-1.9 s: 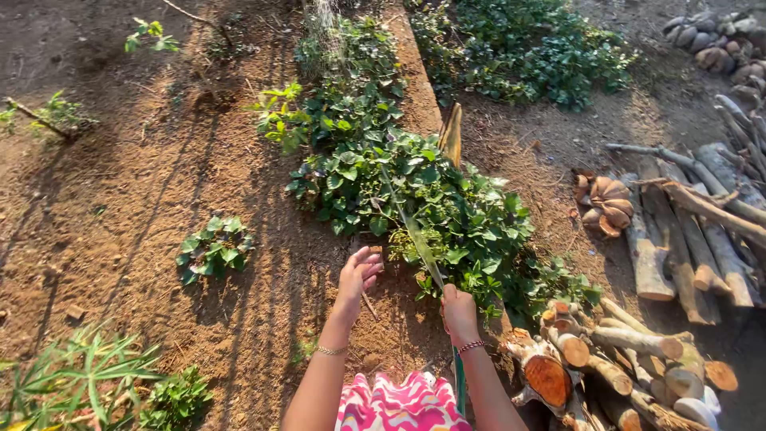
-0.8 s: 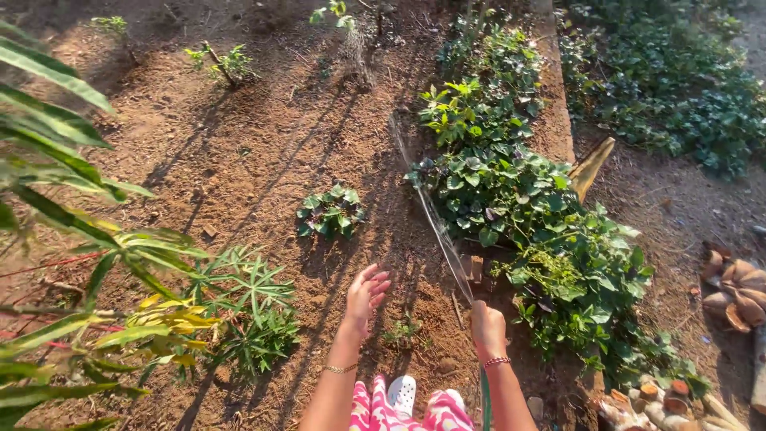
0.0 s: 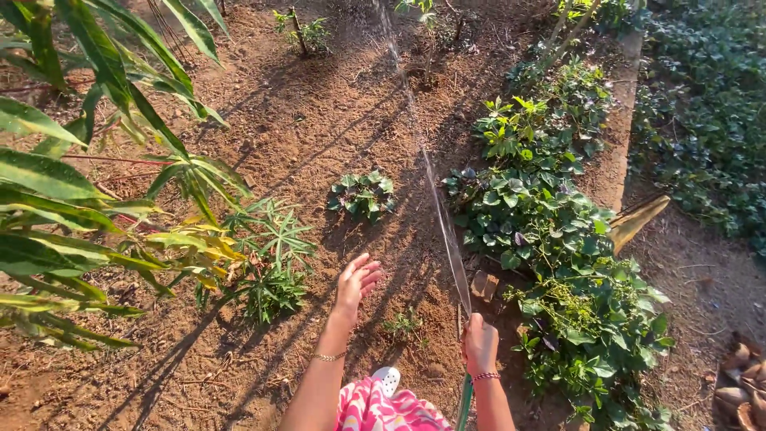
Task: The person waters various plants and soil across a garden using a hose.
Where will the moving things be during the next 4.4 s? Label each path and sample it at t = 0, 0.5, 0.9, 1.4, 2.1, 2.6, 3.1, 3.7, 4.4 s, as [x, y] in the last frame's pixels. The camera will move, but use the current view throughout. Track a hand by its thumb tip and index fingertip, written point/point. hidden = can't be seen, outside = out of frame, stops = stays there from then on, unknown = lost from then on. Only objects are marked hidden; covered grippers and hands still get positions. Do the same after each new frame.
green garden hose: [466, 400] [464, 398] [465, 398] [463, 397] [452, 390] [442, 379] [441, 380] [447, 395] outside
left hand: [362, 266]/[367, 255] [354, 269]/[358, 256] [357, 266]/[362, 254] [358, 266]/[361, 253] [344, 266]/[347, 254] [325, 273]/[327, 260] [320, 279]/[321, 264] [344, 277]/[346, 261] [347, 289]/[364, 275]
right hand: [476, 313]/[470, 332] [479, 312]/[469, 332] [476, 314]/[467, 331] [468, 314]/[459, 333] [445, 307]/[440, 328] [433, 297]/[429, 320] [433, 293]/[428, 314] [449, 309]/[440, 329] [443, 379]/[427, 390]

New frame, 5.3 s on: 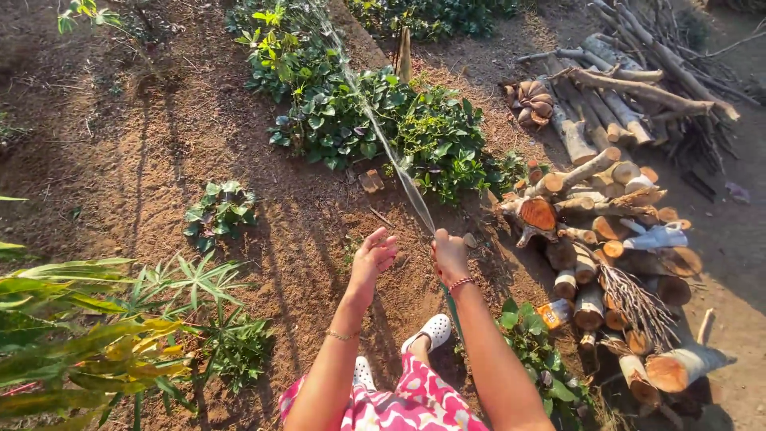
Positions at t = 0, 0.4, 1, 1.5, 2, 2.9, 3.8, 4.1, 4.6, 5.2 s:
green garden hose: [454, 314] [461, 327] [495, 397] [477, 381] [476, 412] [471, 410] [458, 400] [455, 398] [479, 405] [475, 415]
left hand: [382, 246]/[385, 229] [386, 245]/[386, 227] [383, 258]/[386, 242] [370, 266]/[374, 250] [363, 277]/[367, 262] [334, 293]/[335, 275] [295, 314]/[295, 297] [295, 311]/[296, 294] [314, 308]/[315, 291] [333, 318]/[333, 300]
right hand: [439, 232]/[436, 248] [443, 242]/[440, 258] [536, 315]/[529, 331] [468, 294]/[466, 314] [490, 327]/[488, 342] [449, 289]/[448, 307] [405, 305]/[407, 322] [440, 315]/[442, 323] [465, 324]/[468, 333] [473, 306]/[467, 322]

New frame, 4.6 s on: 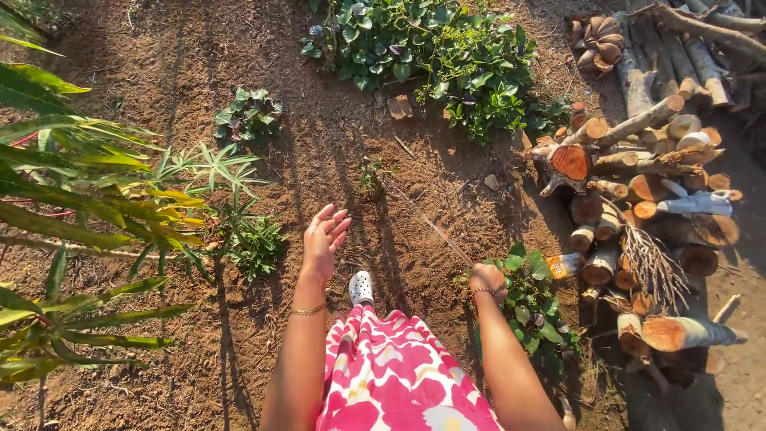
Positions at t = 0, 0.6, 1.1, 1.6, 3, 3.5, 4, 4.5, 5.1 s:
green garden hose: [476, 341] [471, 348] [477, 314] [456, 217] [532, 301] [523, 303] [524, 305] [516, 308] [509, 296]
left hand: [327, 220]/[330, 206] [345, 232]/[347, 216] [455, 224]/[462, 211] [441, 166]/[463, 164] [543, 224]/[515, 226] [517, 211]/[499, 213] [511, 220]/[497, 226] [503, 225]/[491, 226] [487, 218]/[478, 215]
right hand: [476, 265]/[478, 275] [489, 248]/[479, 263] [472, 160]/[461, 180] [464, 136]/[454, 145] [500, 350]/[496, 349] [481, 386]/[479, 384] [526, 330]/[525, 326] [480, 248]/[486, 243] [476, 225]/[475, 232]

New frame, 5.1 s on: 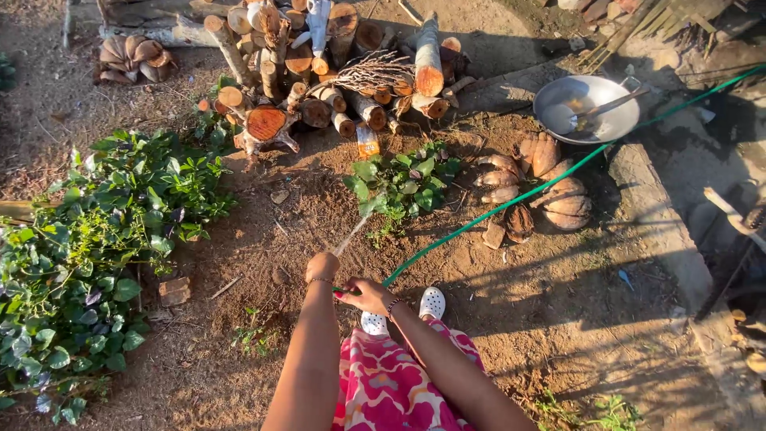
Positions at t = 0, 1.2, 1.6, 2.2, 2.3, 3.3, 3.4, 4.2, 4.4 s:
green garden hose: [413, 259] [404, 267] [402, 257] [433, 239] [430, 239] [425, 249] [427, 247] [430, 256] [431, 255]
left hand: [329, 261]/[324, 267] [331, 261]/[330, 267] [333, 254]/[332, 262] [356, 237]/[357, 236] [355, 244]/[353, 243] [395, 243]/[396, 240] [401, 243]/[401, 241] [404, 252]/[404, 248] [404, 253]/[404, 251]

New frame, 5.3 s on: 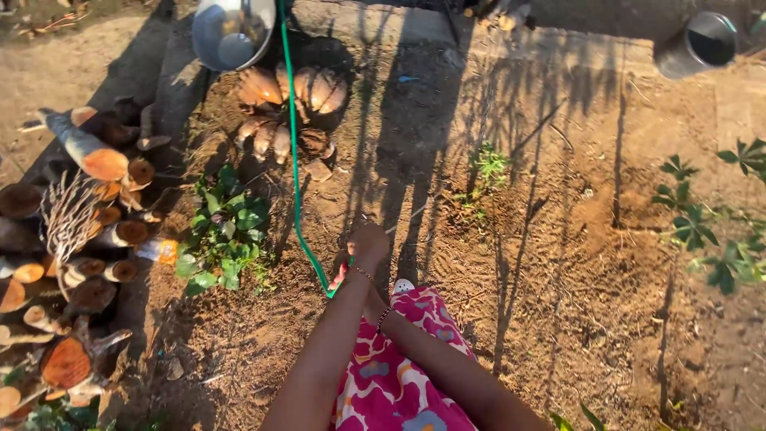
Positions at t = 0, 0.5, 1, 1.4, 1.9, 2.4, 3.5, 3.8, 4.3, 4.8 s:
green garden hose: [303, 245] [344, 236] [379, 227] [391, 203] [438, 190] [435, 169] [544, 212] [556, 196] [556, 195] [558, 190]
left hand: [378, 232]/[375, 237] [416, 239]/[410, 242] [441, 240]/[436, 244] [476, 254]/[471, 253] [523, 249]/[513, 253] [517, 241]/[507, 239] [620, 235]/[618, 234] [646, 219]/[638, 229] [652, 214]/[648, 225] [657, 200]/[650, 219]
right hand: [341, 276]/[340, 275] [378, 267]/[372, 266] [407, 260]/[402, 258] [436, 251]/[431, 248] [486, 243]/[482, 235] [522, 232]/[516, 219] [609, 223]/[595, 212] [630, 210]/[614, 197] [630, 207]/[614, 196] [631, 199]/[611, 188]

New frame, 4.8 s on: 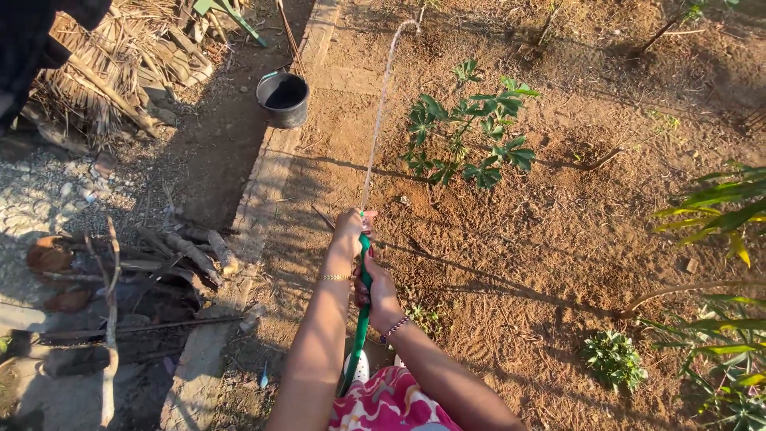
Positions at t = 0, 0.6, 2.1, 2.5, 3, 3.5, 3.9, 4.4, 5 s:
green garden hose: [363, 314] [361, 316] [367, 317] [368, 317] [368, 317] [373, 315] [380, 315] stops
left hand: [358, 210]/[376, 212] [357, 206]/[376, 208] [365, 206]/[386, 204] [363, 206]/[383, 206] [364, 203]/[382, 204] [390, 203]/[406, 206] [403, 204]/[418, 208] [409, 206]/[426, 212] [411, 206]/[428, 211]
right hand: [369, 254]/[360, 274] [369, 256]/[359, 275] [374, 257]/[364, 274] [374, 258]/[364, 275] [376, 257]/[365, 274] [386, 257]/[376, 272] [395, 261]/[386, 271] [400, 262]/[390, 273] [401, 262]/[392, 271]

